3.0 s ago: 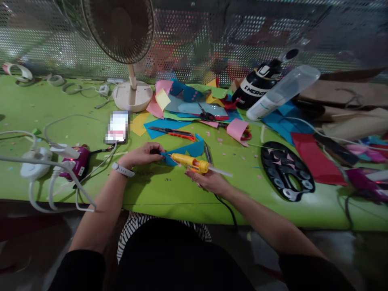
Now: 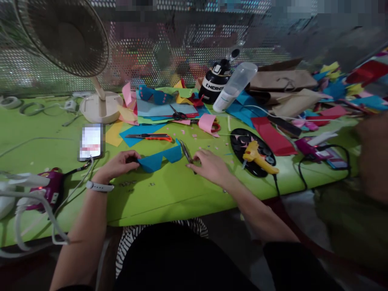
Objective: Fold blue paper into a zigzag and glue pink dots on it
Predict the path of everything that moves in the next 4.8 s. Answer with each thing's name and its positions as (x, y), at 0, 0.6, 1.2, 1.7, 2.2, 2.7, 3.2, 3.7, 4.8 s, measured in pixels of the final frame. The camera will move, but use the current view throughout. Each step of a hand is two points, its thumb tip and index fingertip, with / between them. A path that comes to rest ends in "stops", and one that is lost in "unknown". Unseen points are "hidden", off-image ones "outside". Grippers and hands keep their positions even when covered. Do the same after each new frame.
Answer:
metal tweezers: (187, 154) (209, 145) (221, 140) (202, 127) (204, 128) (204, 127) (206, 127) (209, 123) (175, 157)
right hand: (189, 163)/(195, 162) (213, 144)/(213, 137) (215, 138)/(211, 140) (194, 127)/(190, 127) (195, 127)/(193, 128) (194, 126)/(192, 128) (197, 126)/(194, 127) (203, 122)/(199, 123) (170, 160)/(164, 158)

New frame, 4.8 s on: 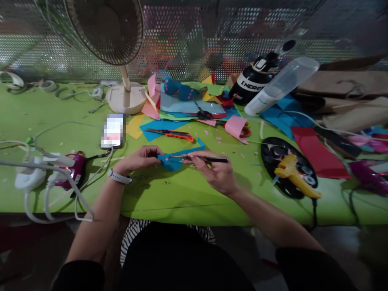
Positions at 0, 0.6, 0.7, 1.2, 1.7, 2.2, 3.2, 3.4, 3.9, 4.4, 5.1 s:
blue paper glasses-shaped cutout: (179, 158) (180, 158) (180, 158) (180, 159) (180, 159) (184, 168) (181, 159) (179, 154) (176, 151) stops
yellow hot glue gun: (290, 170) (290, 170) (290, 170) (290, 170) (290, 170) (290, 170) (290, 170) (290, 170) (290, 165) (290, 168) (239, 150)
metal tweezers: (201, 158) (201, 159) (201, 159) (202, 159) (199, 160) (209, 153) (221, 141) (210, 147) (202, 157) stops
small pink paper dot: (166, 158) (166, 159) (167, 159) (166, 159) (166, 160) (164, 159) (161, 158) (159, 153) stops
left hand: (163, 163)/(163, 159) (163, 163)/(163, 161) (163, 164)/(163, 161) (163, 164)/(163, 161) (162, 165)/(164, 162) (165, 164)/(164, 162) (161, 156)/(161, 157) (156, 154)/(158, 153) (154, 153)/(154, 150) (156, 155)/(154, 151) (156, 156)/(156, 154)
right hand: (193, 160)/(187, 157) (191, 161)/(185, 158) (191, 161)/(185, 158) (192, 161)/(186, 157) (191, 161)/(184, 157) (202, 155)/(198, 152) (212, 144)/(209, 136) (206, 150)/(199, 143) (284, 168)/(281, 159) (291, 175)/(299, 171) (229, 164)/(230, 160)

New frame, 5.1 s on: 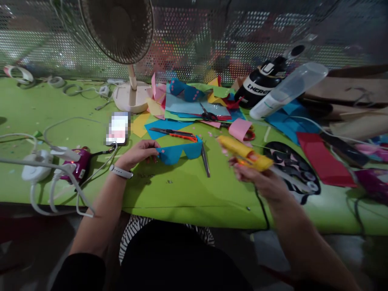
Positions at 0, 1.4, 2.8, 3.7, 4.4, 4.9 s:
yellow hot glue gun: (244, 152) (194, 167) (299, 168) (299, 173) stops
metal tweezers: (205, 160) (205, 160) (205, 160) (246, 140) (255, 135) (248, 136)
right hand: (233, 165)/(234, 161) (184, 177)/(191, 178) (278, 167)/(282, 167) (243, 145)/(240, 139) (250, 129)/(243, 131) (242, 132)/(237, 135)

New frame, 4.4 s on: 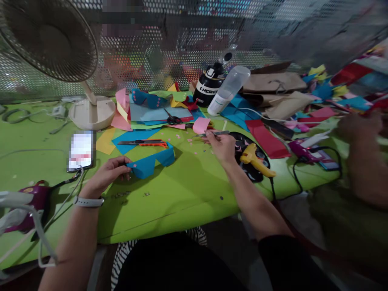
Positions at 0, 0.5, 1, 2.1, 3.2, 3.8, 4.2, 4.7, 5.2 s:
blue paper glasses-shaped cutout: (153, 161) (154, 161) (154, 161) (151, 167) (152, 169) (152, 168) (152, 168) (152, 168) (155, 166)
metal tweezers: (213, 134) (209, 136) (211, 135) (167, 161) (165, 158) (164, 158) (164, 158) (164, 158) (182, 144)
small pink paper dot: (190, 140) (190, 140) (191, 138) (138, 176) stops
left hand: (133, 169)/(132, 167) (134, 169)/(133, 167) (134, 170)/(134, 168) (135, 172)/(135, 170) (136, 173)/(137, 171) (136, 173)/(136, 171) (136, 174)/(136, 171) (136, 173)/(136, 171) (139, 178)/(136, 172)
right hand: (207, 131)/(204, 132) (203, 134)/(201, 137) (207, 130)/(203, 135) (157, 162)/(156, 162) (155, 162)/(154, 162) (155, 162)/(154, 161) (155, 162)/(154, 161) (154, 162)/(154, 162) (178, 142)/(174, 142)

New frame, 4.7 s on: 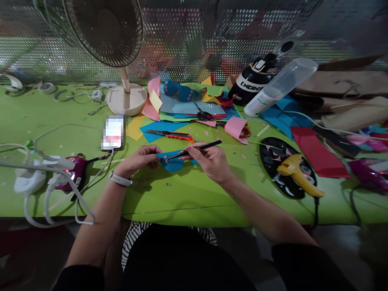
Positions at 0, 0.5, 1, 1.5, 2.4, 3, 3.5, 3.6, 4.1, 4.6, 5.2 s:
blue paper glasses-shaped cutout: (179, 158) (182, 156) (182, 154) (182, 155) (181, 152) stops
yellow hot glue gun: (295, 169) (295, 169) (295, 169) (295, 169) (295, 169) (295, 169) (293, 167) (292, 168) (254, 158) (193, 168) (192, 167)
metal tweezers: (196, 149) (220, 136) (234, 138) (222, 170) (197, 188) (194, 187) stops
small pink paper dot: (165, 157) (162, 157) (162, 158) (163, 156) (161, 154) (159, 150) (160, 152) stops
right hand: (186, 151)/(183, 151) (217, 133)/(209, 133) (228, 135)/(221, 134) (209, 171)/(202, 165) (199, 189)/(183, 191) (261, 151)/(250, 143) (291, 179)/(298, 173) (291, 178)/(300, 172) (245, 168)/(245, 160) (187, 181)/(195, 176) (186, 182)/(195, 177)

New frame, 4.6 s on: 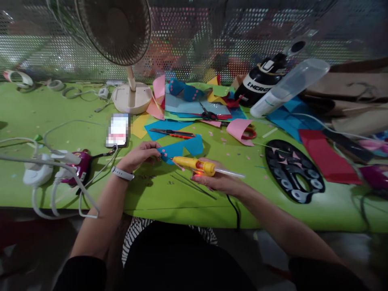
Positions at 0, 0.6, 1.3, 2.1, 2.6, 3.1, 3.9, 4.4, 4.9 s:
yellow hot glue gun: (196, 166) (196, 165) (196, 166) (196, 166) (199, 170) (312, 169) (306, 173) stops
metal tweezers: (196, 187) (196, 187) (196, 187) (196, 187) (196, 187) (196, 187) (202, 176) (234, 166) (269, 130)
right hand: (190, 179)/(198, 174) (189, 180)/(198, 175) (189, 179)/(197, 176) (189, 180)/(197, 176) (194, 184)/(202, 178) (292, 172)/(307, 173) (213, 179)/(215, 180) (242, 156)/(237, 158) (252, 130)/(244, 132)

